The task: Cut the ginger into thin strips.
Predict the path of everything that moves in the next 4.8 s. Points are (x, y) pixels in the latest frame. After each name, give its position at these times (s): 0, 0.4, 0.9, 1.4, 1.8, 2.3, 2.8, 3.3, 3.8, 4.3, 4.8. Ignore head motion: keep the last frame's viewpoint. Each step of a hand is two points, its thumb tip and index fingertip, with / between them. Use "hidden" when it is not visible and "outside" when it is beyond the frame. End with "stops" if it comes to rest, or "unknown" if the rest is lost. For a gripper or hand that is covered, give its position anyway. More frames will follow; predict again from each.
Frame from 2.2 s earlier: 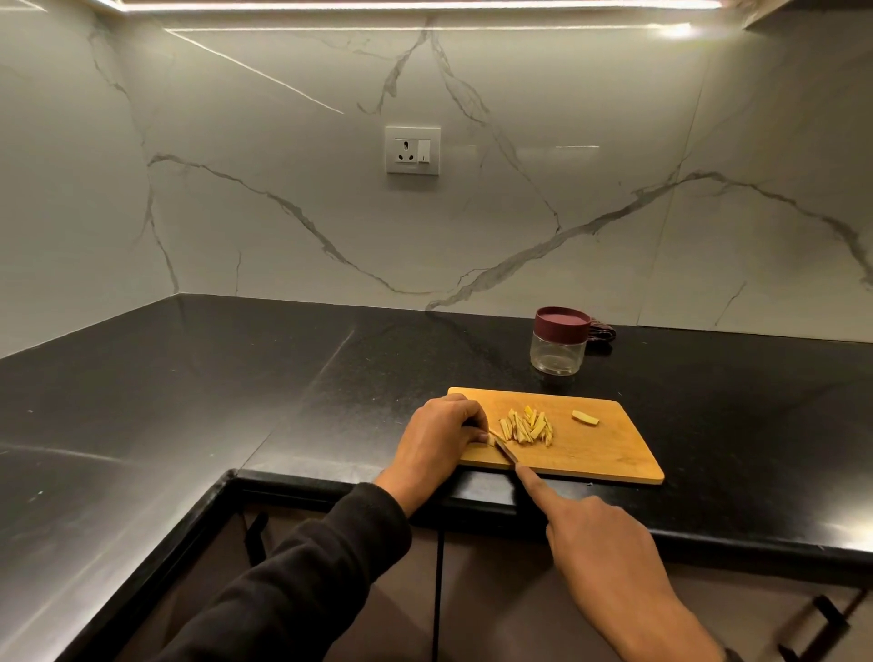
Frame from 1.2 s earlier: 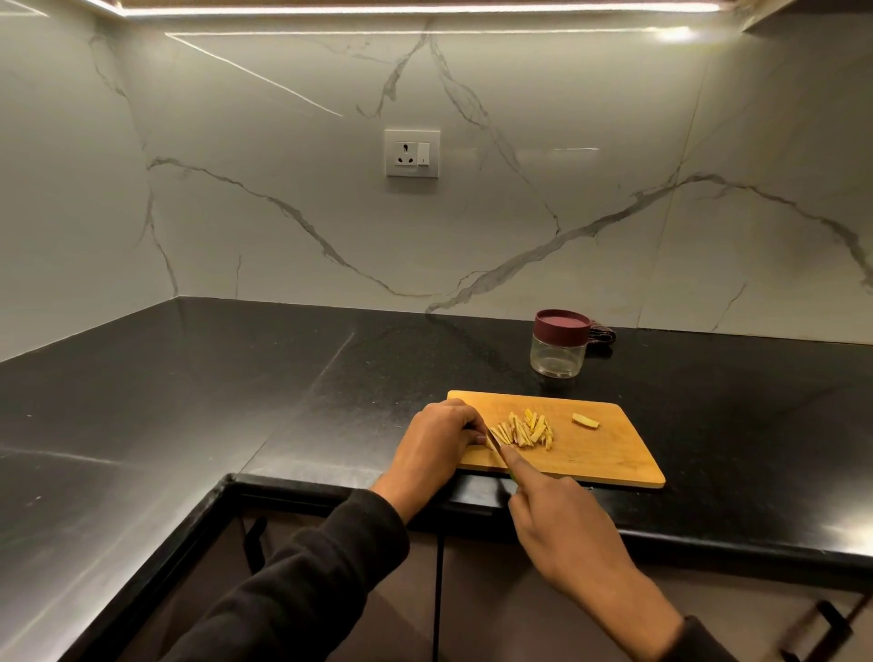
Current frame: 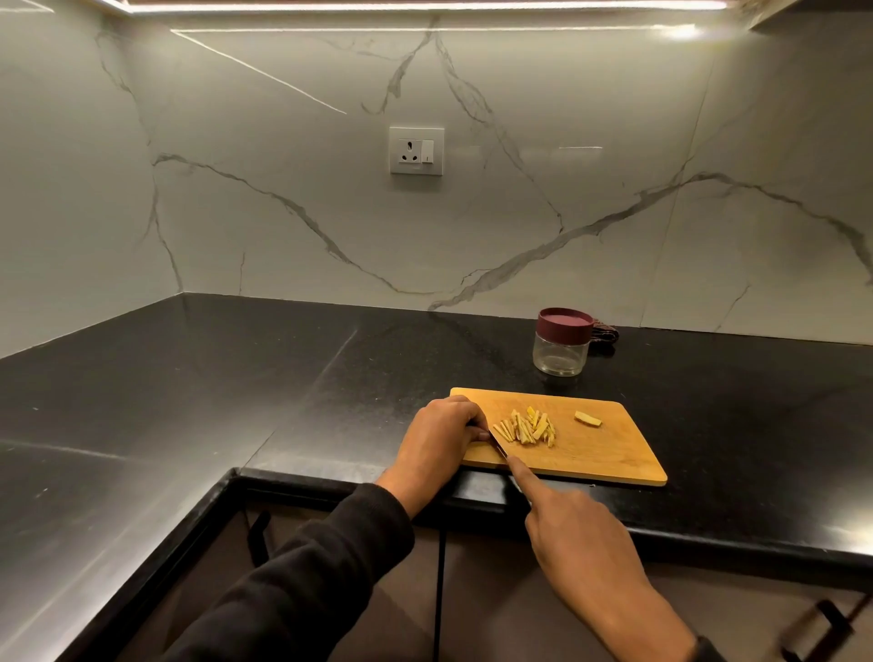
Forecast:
small knife with green handle: (501, 452) (504, 453) (505, 453) (510, 454) (496, 446) (505, 439) (524, 431) (527, 429) (523, 425) (518, 438) (530, 446)
pile of thin ginger strips: (528, 429) (528, 429) (528, 429) (528, 429) (528, 429) (528, 429) (543, 423) stops
left hand: (485, 428)/(485, 425) (484, 430)/(484, 429) (486, 429)/(495, 424) (483, 428)/(489, 416) (469, 419)/(475, 409) (473, 417)/(475, 410) (476, 418)/(476, 411) (474, 417)/(476, 412) (477, 417)/(478, 413) (487, 418)/(480, 410) (540, 388)/(539, 387)
right hand: (529, 489)/(518, 425) (545, 497)/(523, 430) (543, 496)/(523, 430) (542, 492)/(529, 426) (525, 487)/(515, 426) (532, 469)/(525, 413) (552, 454)/(540, 404) (554, 450)/(543, 400) (557, 450)/(542, 403) (550, 457)/(529, 422) (551, 459)/(533, 424)

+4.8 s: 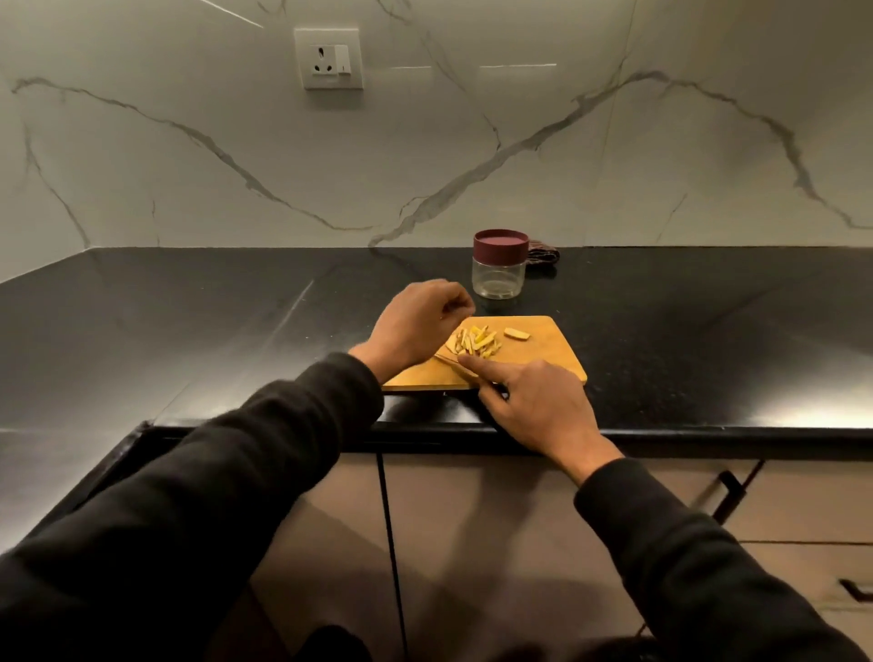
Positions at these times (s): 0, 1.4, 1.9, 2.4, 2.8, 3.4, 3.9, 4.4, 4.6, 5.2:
small knife with green handle: (457, 366) (454, 363) (452, 361) (449, 356) (446, 354) (441, 354) (441, 353) (434, 359) stops
short chunk of ginger: (516, 333) (420, 348) (419, 352) (423, 358) stops
left hand: (467, 308)/(467, 308) (429, 332)/(433, 323) (432, 364)/(426, 340) (430, 363)/(427, 354) (427, 360)/(430, 352) (426, 362)/(426, 354) (421, 359)/(433, 357) stops
right hand: (477, 376)/(459, 344) (480, 375)/(460, 343) (481, 375)/(461, 344) (481, 373)/(461, 341) (479, 374)/(461, 343) (461, 375)/(451, 328) (456, 385)/(449, 331) (452, 380)/(443, 329) (450, 379)/(438, 328) (446, 375)/(436, 325)

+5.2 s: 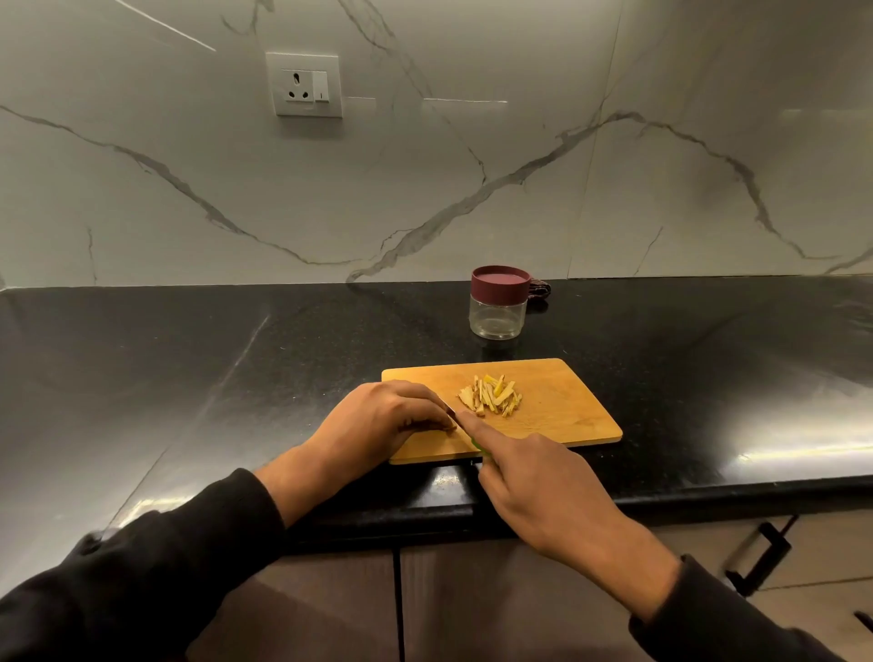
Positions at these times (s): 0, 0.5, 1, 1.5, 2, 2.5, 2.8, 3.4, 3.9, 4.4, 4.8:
right hand: (477, 444)/(460, 384) (478, 447)/(457, 389) (505, 478)/(478, 410) (534, 480)/(487, 413) (521, 476)/(489, 410) (483, 450)/(463, 390) (478, 448)/(454, 392) (477, 443)/(453, 390) (481, 452)/(455, 396) (478, 456)/(457, 397) (503, 481)/(478, 413)

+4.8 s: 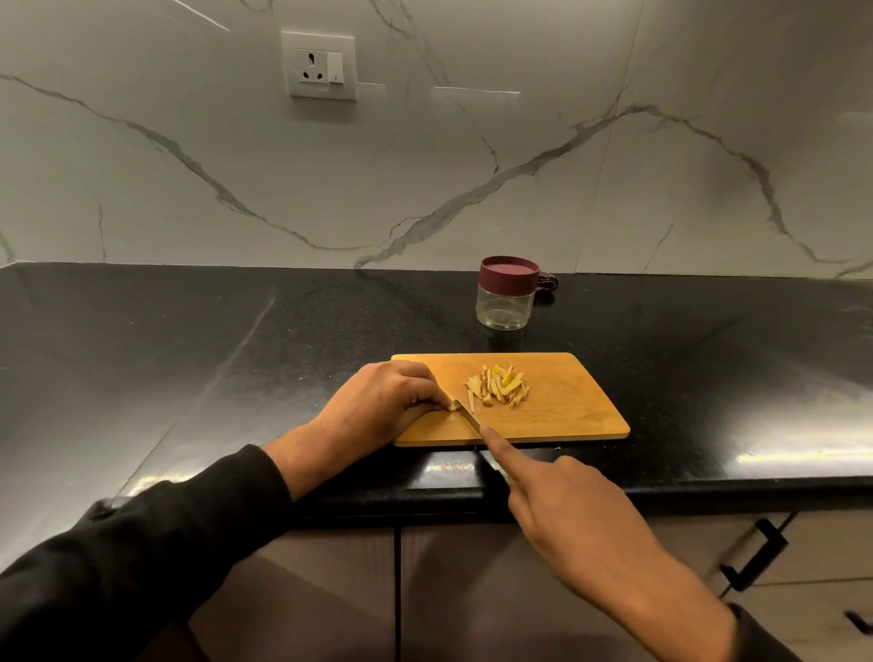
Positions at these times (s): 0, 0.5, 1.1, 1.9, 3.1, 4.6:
right hand: (506, 466)/(484, 399) (527, 465)/(504, 397) (506, 451)/(488, 386) (474, 430)/(463, 370) (519, 474)/(485, 404) (474, 433)/(464, 374)

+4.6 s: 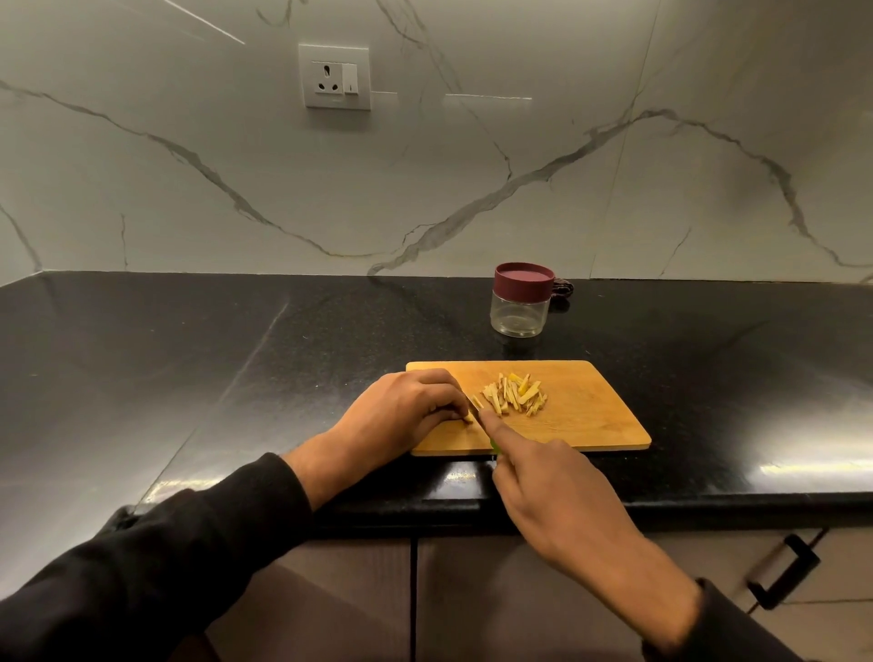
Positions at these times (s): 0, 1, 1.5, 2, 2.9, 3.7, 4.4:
small knife with green handle: (479, 416) (475, 420) (476, 427) (480, 431) (485, 432) (499, 414) (483, 425)
right hand: (492, 443)/(481, 383) (485, 442)/(475, 381) (502, 471)/(487, 402) (546, 491)/(497, 418) (530, 477)/(503, 408) (532, 466)/(515, 394) (512, 468)/(499, 399)

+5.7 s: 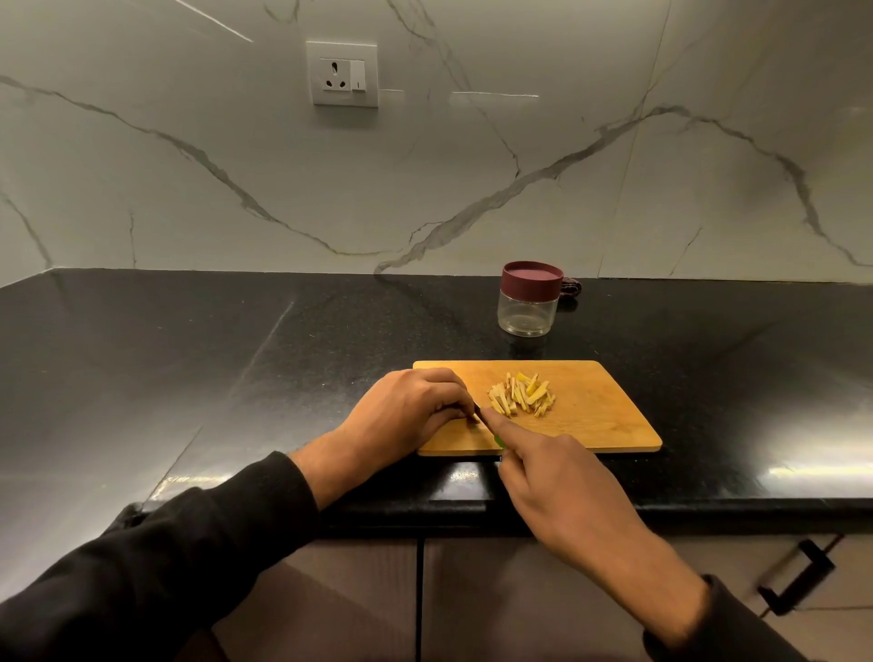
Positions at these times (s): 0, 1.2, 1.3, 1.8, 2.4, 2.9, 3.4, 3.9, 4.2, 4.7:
small knife with green handle: (486, 422) (494, 430) (501, 429) (493, 420) (491, 421) (495, 423) (505, 417) (497, 415) (494, 417) (489, 423)
right hand: (498, 436)/(479, 381) (562, 479)/(525, 406) (564, 476)/(529, 404) (529, 445)/(508, 385) (522, 451)/(502, 391) (523, 454)/(499, 395) (537, 450)/(517, 389) (528, 447)/(507, 387) (521, 443)/(503, 386) (514, 450)/(495, 389)

